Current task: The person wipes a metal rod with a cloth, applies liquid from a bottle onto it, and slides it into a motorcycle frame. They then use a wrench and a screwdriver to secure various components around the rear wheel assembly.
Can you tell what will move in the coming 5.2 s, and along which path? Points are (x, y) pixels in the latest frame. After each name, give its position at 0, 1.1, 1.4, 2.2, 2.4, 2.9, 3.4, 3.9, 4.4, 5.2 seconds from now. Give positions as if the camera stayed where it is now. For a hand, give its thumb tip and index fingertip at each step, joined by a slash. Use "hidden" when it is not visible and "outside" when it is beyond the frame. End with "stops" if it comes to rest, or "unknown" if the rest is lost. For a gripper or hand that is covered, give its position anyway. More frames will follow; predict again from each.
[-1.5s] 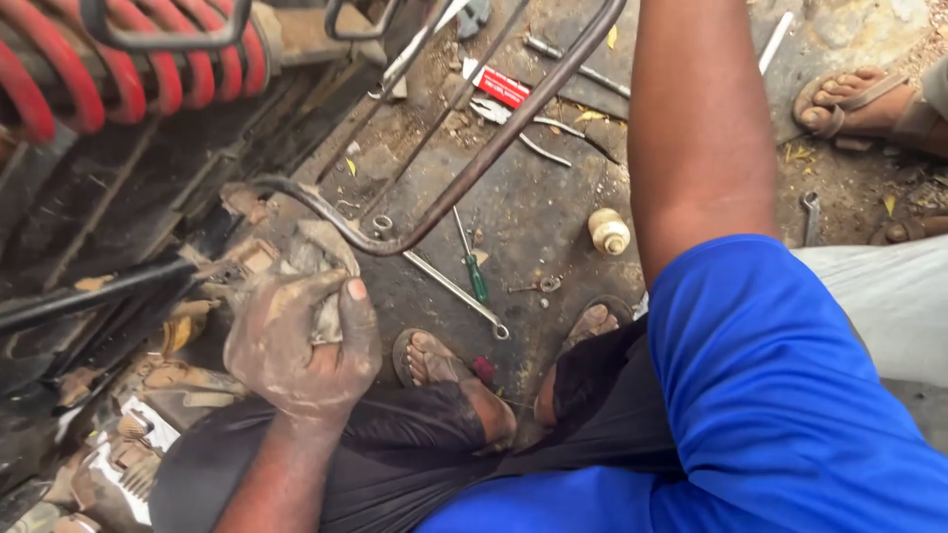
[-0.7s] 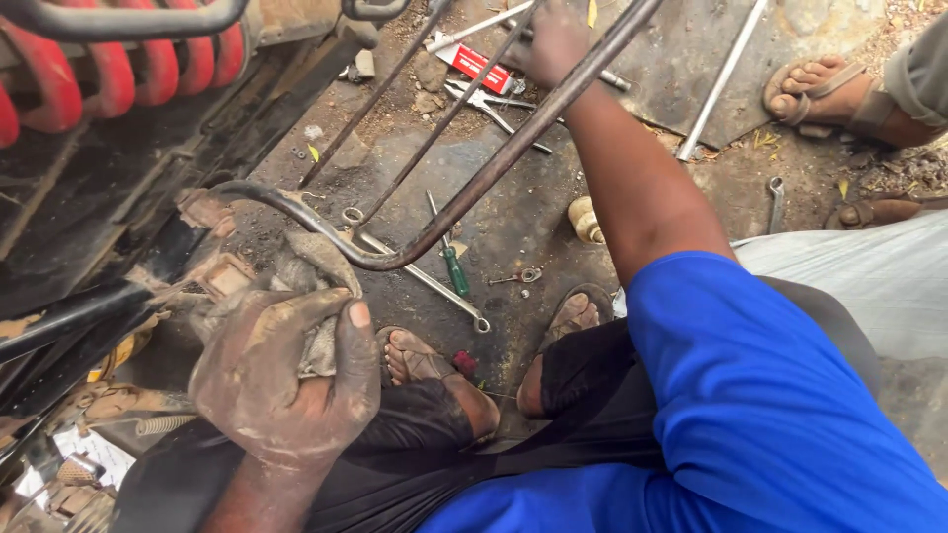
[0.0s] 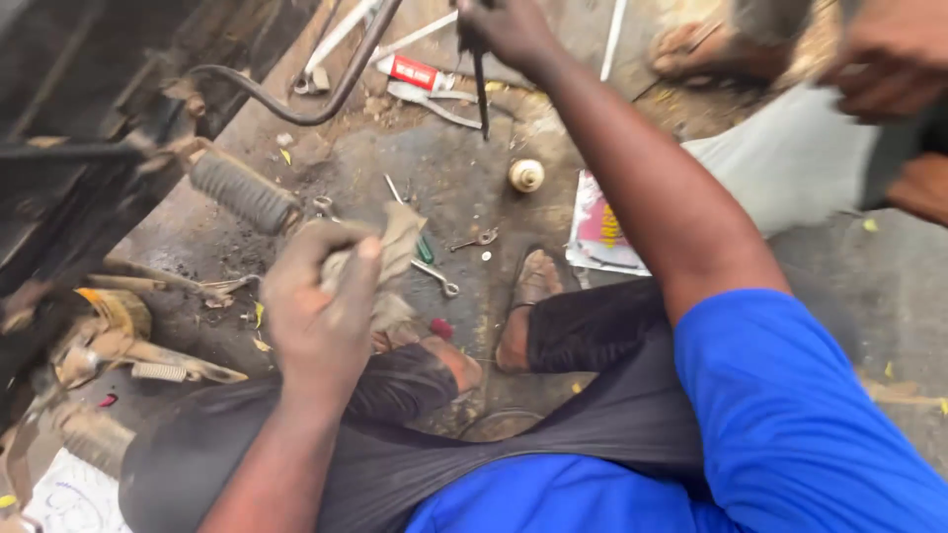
long metal axle rod: (478, 67) hidden hidden hidden hidden hidden hidden hidden hidden outside
dirty grey cloth rag: (382, 266) (402, 333) (418, 389) (425, 363) (443, 383) (466, 366) (447, 397) (459, 429) (458, 399) (448, 330)
left hand: (371, 244)/(365, 240) (377, 261)/(385, 278) (440, 319)/(428, 321) (366, 379)/(380, 296) (447, 408)/(450, 304) (493, 370)/(474, 330) (480, 355)/(461, 337) (428, 387)/(469, 363) (496, 374)/(476, 328) (421, 333)/(423, 272)
right hand: (461, 11)/(460, 21) (506, 191)/(500, 168) (502, 247)/(470, 164) (452, 356)/(459, 317) (441, 402)/(437, 374) (470, 392)/(491, 351) (502, 307)/(500, 271) (453, 435)/(410, 413) (575, 232)/(556, 210) (616, 220)/(581, 202)

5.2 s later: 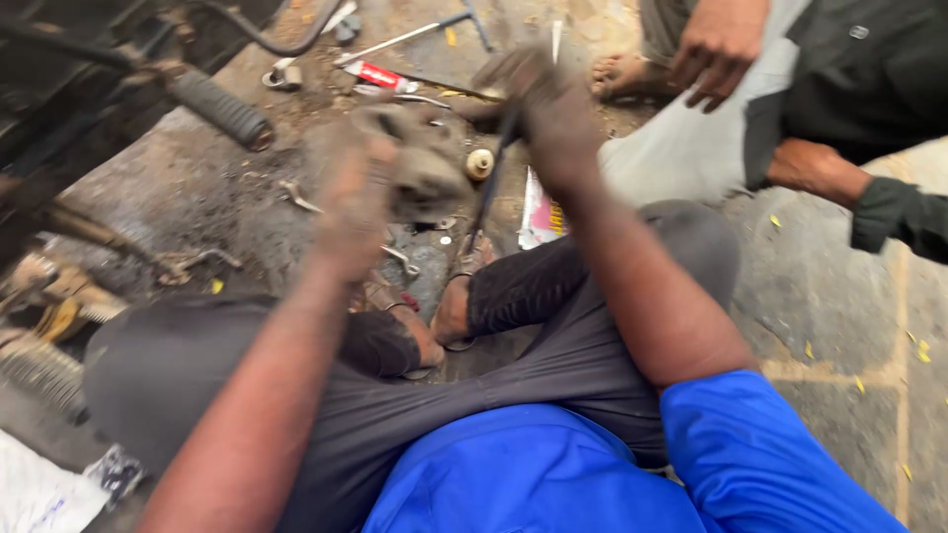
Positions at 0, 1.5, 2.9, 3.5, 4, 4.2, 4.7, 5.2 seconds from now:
long metal axle rod: (492, 175) (447, 166) hidden (442, 169) (377, 120) (397, 114) (397, 103) (392, 98)
dirty grey cloth rag: (415, 166) (460, 189) (379, 187) (354, 244) (369, 285) stops
beige plastic squeeze bottle: (480, 163) (480, 163) (480, 163) (480, 163) (473, 164) (472, 164) (468, 165) (518, 39)
left hand: (396, 151)/(397, 123) (480, 200)/(423, 128) (417, 209)/(396, 132) (394, 194)/(363, 215) (396, 117)/(404, 133) (404, 133)/(408, 136) (393, 128)/(399, 115) (389, 121)/(395, 107)
right hand: (530, 71)/(509, 75) (453, 112)/(441, 125) (409, 200)/(403, 154) (546, 64)/(535, 82) (415, 188)/(416, 168) (439, 122)/(443, 106) (473, 162)/(473, 156) (524, 34)/(509, 32)

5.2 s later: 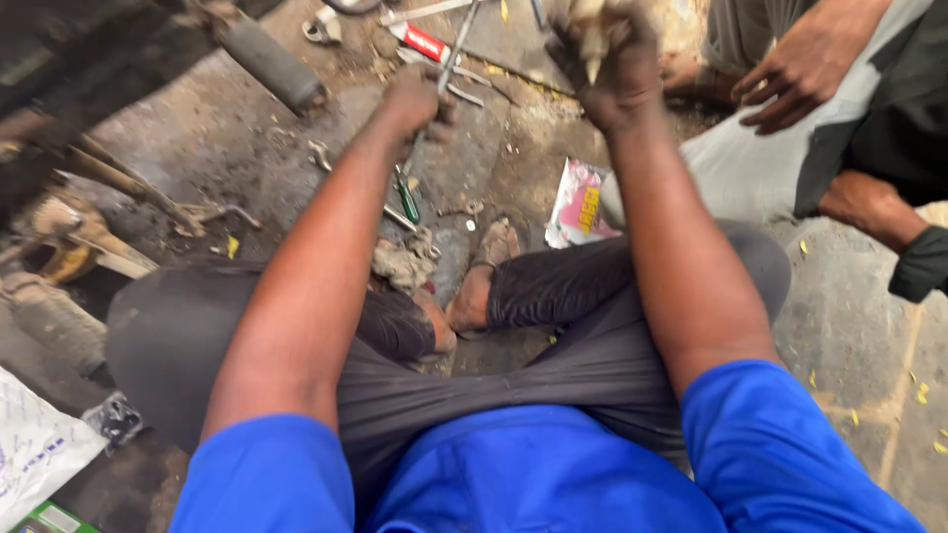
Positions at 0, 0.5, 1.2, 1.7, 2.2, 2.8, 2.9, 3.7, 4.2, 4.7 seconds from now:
long metal axle rod: (447, 71) (459, 68) (457, 60) (446, 69) (447, 61) (451, 78) (448, 69) (460, 62) (467, 57) outside
beige plastic squeeze bottle: (592, 30) (563, 30) (547, 28) (528, 58) (529, 63) (546, 55) (559, 52) (584, 53) (572, 48) (545, 58)
left hand: (441, 95)/(448, 80) (464, 94)/(464, 81) (469, 78)/(469, 68) (448, 54)/(442, 48) (437, 33)/(435, 47) (444, 37)/(447, 51) (460, 50)/(452, 51) (470, 44)/(462, 46) (477, 63)/(478, 49) outside/(447, 23)
right hand: (600, 25)/(583, 20) (524, 46)/outside (507, 61)/outside (489, 84)/(524, 38) (493, 83)/(524, 42) (499, 73)/(537, 32) (503, 68)/(537, 32) (520, 62)/(556, 24) (524, 64)/(572, 11) (549, 51)/(527, 53)

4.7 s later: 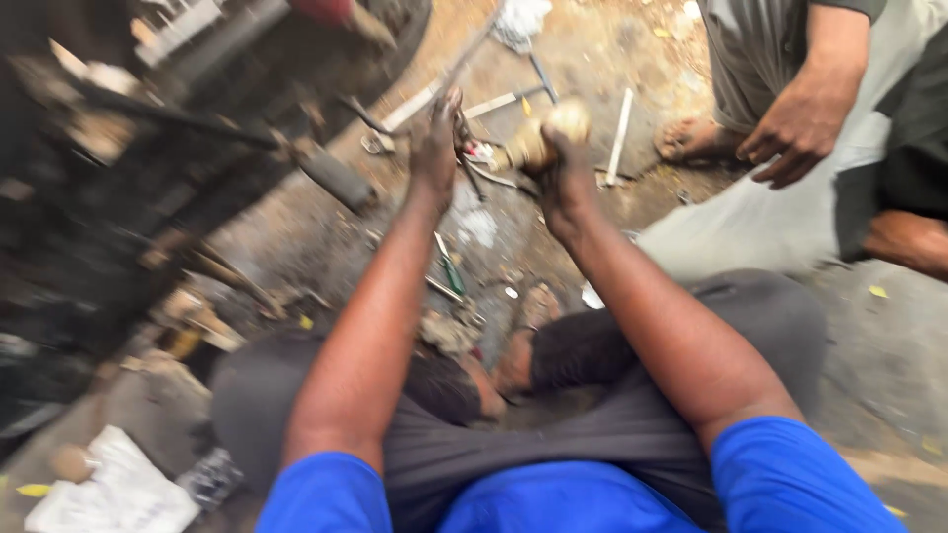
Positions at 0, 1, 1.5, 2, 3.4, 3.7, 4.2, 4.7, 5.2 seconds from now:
long metal axle rod: (449, 92) (476, 183) (449, 182) (459, 165) (445, 146) (444, 147) (444, 144) (430, 135) (448, 175)
beige plastic squeeze bottle: (545, 136) (550, 104) (529, 139) (554, 107) (515, 125) (521, 125) (521, 121) (554, 115) (532, 125)
left hand: (450, 96)/(459, 122) (469, 189)/(476, 184) (458, 183)/(455, 169) (461, 174)/(461, 161) (469, 147)/(458, 139) (445, 136)/(441, 129) (436, 129)/(436, 122) (408, 118)/(408, 108) (452, 162)/(445, 158)
right hand: (547, 131)/(532, 134) (536, 105)/(529, 99) (494, 154)/(518, 120) (519, 127)/(572, 89) (502, 138)/(542, 87) (505, 133)/(531, 97) (496, 137)/(537, 89) (527, 122)/(564, 94) (488, 151)/(519, 111)

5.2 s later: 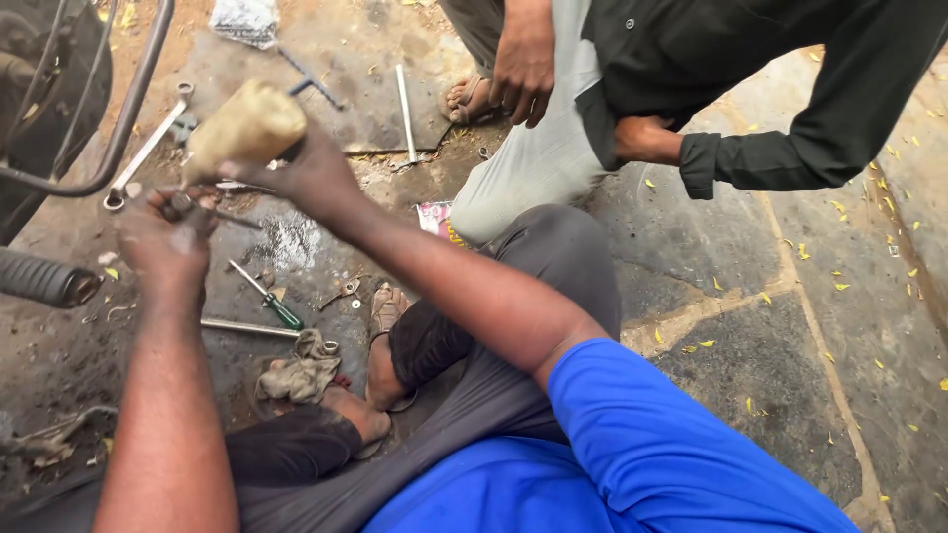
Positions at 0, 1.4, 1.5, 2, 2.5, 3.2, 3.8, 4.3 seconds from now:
long metal axle rod: (207, 212) (192, 215) (185, 210) (162, 197) (220, 178) (303, 210) (319, 225) (310, 228)
beige plastic squeeze bottle: (247, 130) (276, 145) (312, 160) (376, 232) stops
left hand: (204, 196)/(192, 194) (208, 218)/(179, 211) (197, 216)/(174, 208) (159, 195)/(137, 186) (159, 192)/(136, 181) (288, 236)/(295, 245) (320, 258)/(315, 266) (305, 250)/(298, 254)
right hand: (228, 173)/(252, 112) (270, 145)/(276, 139) (307, 145)/(305, 160) (388, 226)/(391, 221) (302, 141)/(293, 149) (332, 117)/(318, 125) (329, 136)/(318, 140) (307, 137)/(296, 145)

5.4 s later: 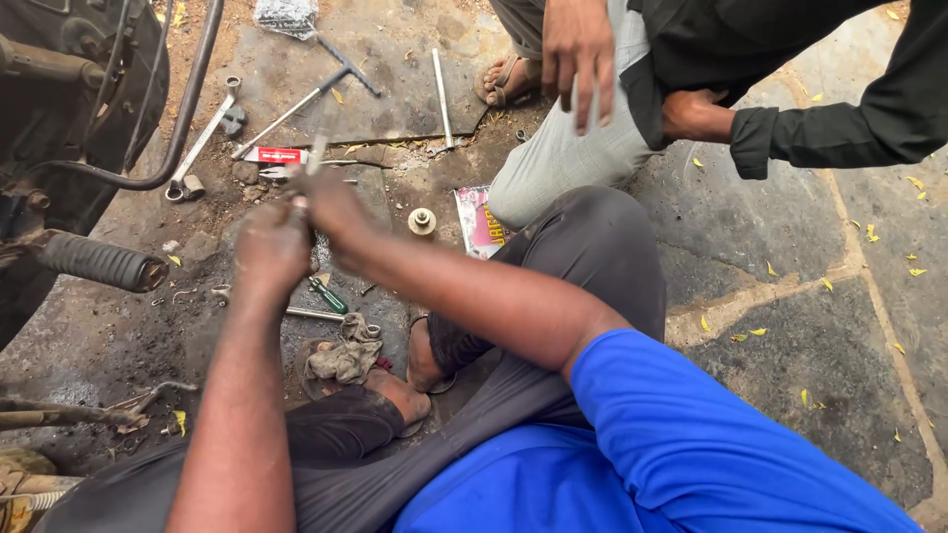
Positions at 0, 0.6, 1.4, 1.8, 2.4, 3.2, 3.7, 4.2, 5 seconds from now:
long metal axle rod: (308, 185) (316, 154) (200, 192) (185, 206) (245, 177) (251, 181) (266, 181) (302, 137) (297, 139)
left hand: (310, 213)/(319, 231) (315, 212)/(308, 213) (74, 151)/(128, 171) (10, 165)/(54, 167) (111, 141)/(132, 151) (241, 157)/(243, 153) (245, 138)/(248, 145) (305, 169)/(312, 176) (291, 165)/(276, 166)
right hand: (308, 164)/(304, 174) (298, 149)/(299, 172) (211, 210)/(248, 241) (215, 234)/(231, 248) (231, 178)/(263, 207) (275, 205)/(294, 215) (264, 201)/(279, 211) unknown

